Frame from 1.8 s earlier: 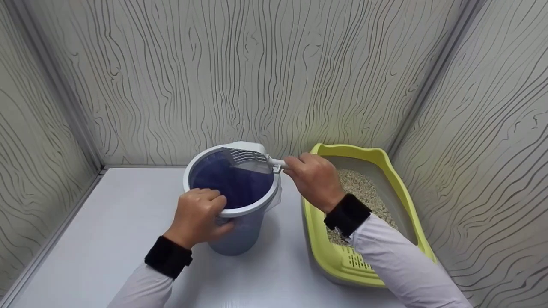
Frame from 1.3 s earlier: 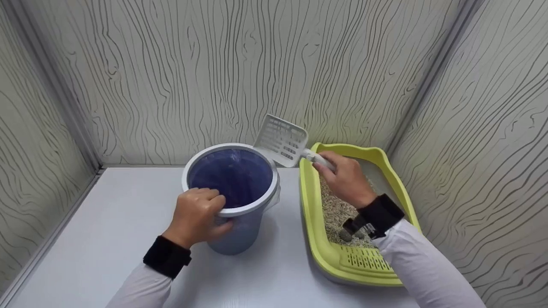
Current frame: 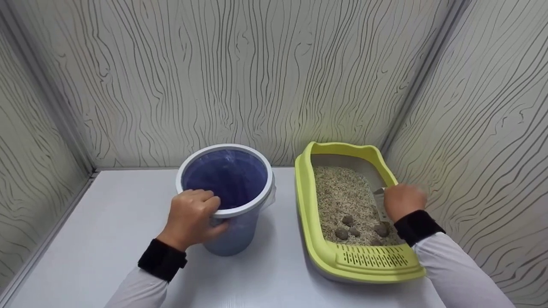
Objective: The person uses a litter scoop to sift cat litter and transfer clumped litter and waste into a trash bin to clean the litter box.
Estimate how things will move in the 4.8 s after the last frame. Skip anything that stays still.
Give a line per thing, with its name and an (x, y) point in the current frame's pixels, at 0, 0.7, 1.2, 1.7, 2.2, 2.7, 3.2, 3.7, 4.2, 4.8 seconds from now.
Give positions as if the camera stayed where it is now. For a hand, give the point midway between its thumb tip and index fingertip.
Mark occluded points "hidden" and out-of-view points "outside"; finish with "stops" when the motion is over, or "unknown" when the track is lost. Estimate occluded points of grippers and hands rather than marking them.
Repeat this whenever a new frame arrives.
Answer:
white slotted litter scoop: (380, 202) (384, 220) (367, 211) (344, 198) (343, 187) (341, 176) (352, 169) (352, 172) (349, 174) (343, 180)
gray litter clump: (382, 229) (370, 226) (347, 209) (332, 196) (332, 185) (331, 173) (342, 167) (347, 176) (342, 179) (337, 177)
right hand: (401, 209) (403, 217) (392, 218) (364, 210) unknown

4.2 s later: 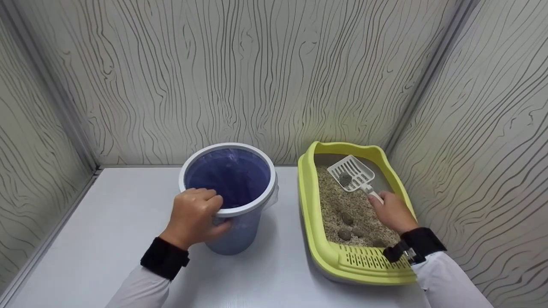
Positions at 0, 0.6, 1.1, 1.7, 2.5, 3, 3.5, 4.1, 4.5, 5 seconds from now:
white slotted litter scoop: (353, 175) (347, 180) (345, 182) (348, 177) (348, 176) (326, 160) (278, 150) (253, 159) (254, 150) (293, 137)
gray litter clump: (345, 180) (340, 178) (338, 179) (340, 181) (340, 178) (317, 161) (268, 157) (246, 170) hidden hidden
right hand: (379, 209) (372, 208) (371, 210) (373, 209) (373, 204) (356, 188) (317, 179) (296, 177) (296, 170) (330, 166)

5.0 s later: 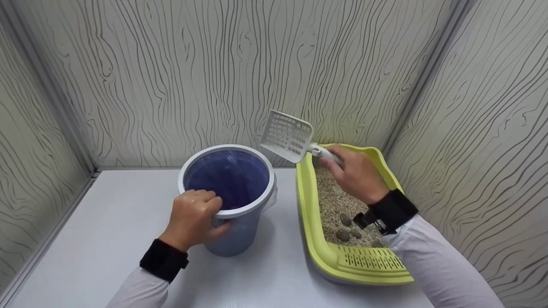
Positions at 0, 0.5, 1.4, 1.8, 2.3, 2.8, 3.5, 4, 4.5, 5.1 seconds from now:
white slotted litter scoop: (291, 139) (331, 143) (351, 169) (356, 173) (359, 174) (362, 174) (358, 175) (366, 172) (370, 179) (373, 176)
yellow-green litter box: (360, 214) (360, 214) (360, 214) (360, 214) (359, 213) (359, 213) (351, 212) (349, 213) stops
left hand: (230, 224) (229, 225) (246, 223) (294, 257) (318, 251) (327, 243) (308, 231) (305, 225) (303, 221) (301, 222)
right hand: (328, 167) (362, 176) (383, 194) (385, 196) (387, 195) (388, 197) (386, 201) (392, 199) (395, 208) (396, 207)

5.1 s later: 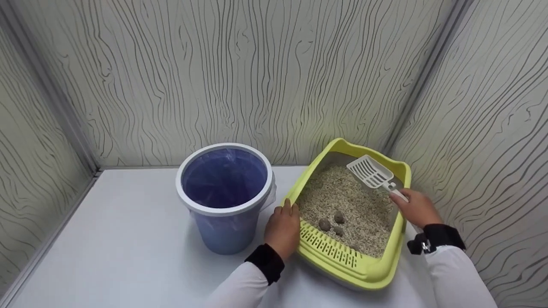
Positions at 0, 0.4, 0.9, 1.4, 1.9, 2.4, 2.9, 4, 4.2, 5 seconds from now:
white slotted litter scoop: (373, 174) (374, 173) (377, 167) (384, 172) (384, 170) (384, 173) (378, 183) (375, 193) (374, 185) (345, 179)
left hand: (300, 220) (316, 234) (341, 262) (326, 251) (351, 267) (342, 261) (316, 253) (304, 241) (311, 243) (242, 227)
right hand: (397, 204) (398, 202) (401, 197) (405, 204) (405, 197) (405, 207) (402, 219) (399, 229) (398, 219) (376, 194)

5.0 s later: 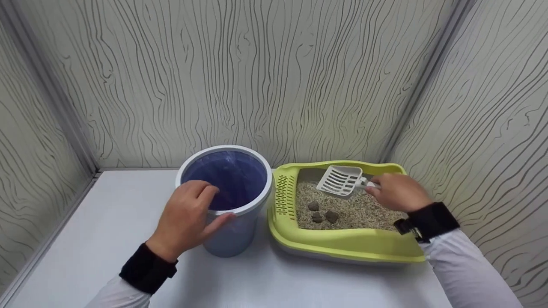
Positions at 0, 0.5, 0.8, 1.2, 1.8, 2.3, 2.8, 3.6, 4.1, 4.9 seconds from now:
white slotted litter scoop: (343, 181) (341, 186) (339, 193) (327, 199) (315, 198) (333, 188) (349, 180) (355, 182) (357, 182) (350, 189)
gray litter clump: (313, 206) (313, 206) (313, 206) (313, 206) (298, 192) (319, 189) (335, 182) (352, 174) (367, 186) (338, 185)
left hand: (232, 213) (225, 223) stops
right hand: (373, 199) (367, 196) (365, 200) (353, 207) (338, 207) (360, 203) (377, 205) (378, 215) (379, 216) (374, 221)

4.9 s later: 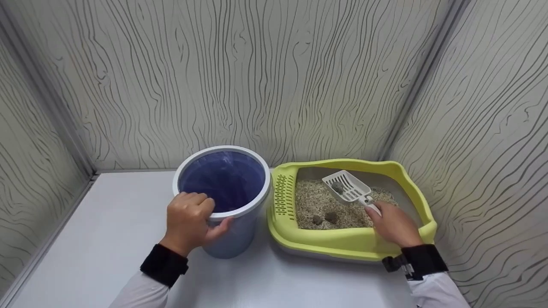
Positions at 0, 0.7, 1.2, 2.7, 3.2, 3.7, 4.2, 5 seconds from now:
white slotted litter scoop: (349, 187) (353, 185) (352, 186) (259, 152) (243, 153) (265, 146) (316, 160) (356, 207)
gray litter clump: (338, 187) (345, 183) (341, 185) (252, 161) hidden hidden hidden hidden
right hand: (374, 220) (377, 218) (377, 220) (295, 176) (283, 172) (304, 172) (350, 180) (384, 213)

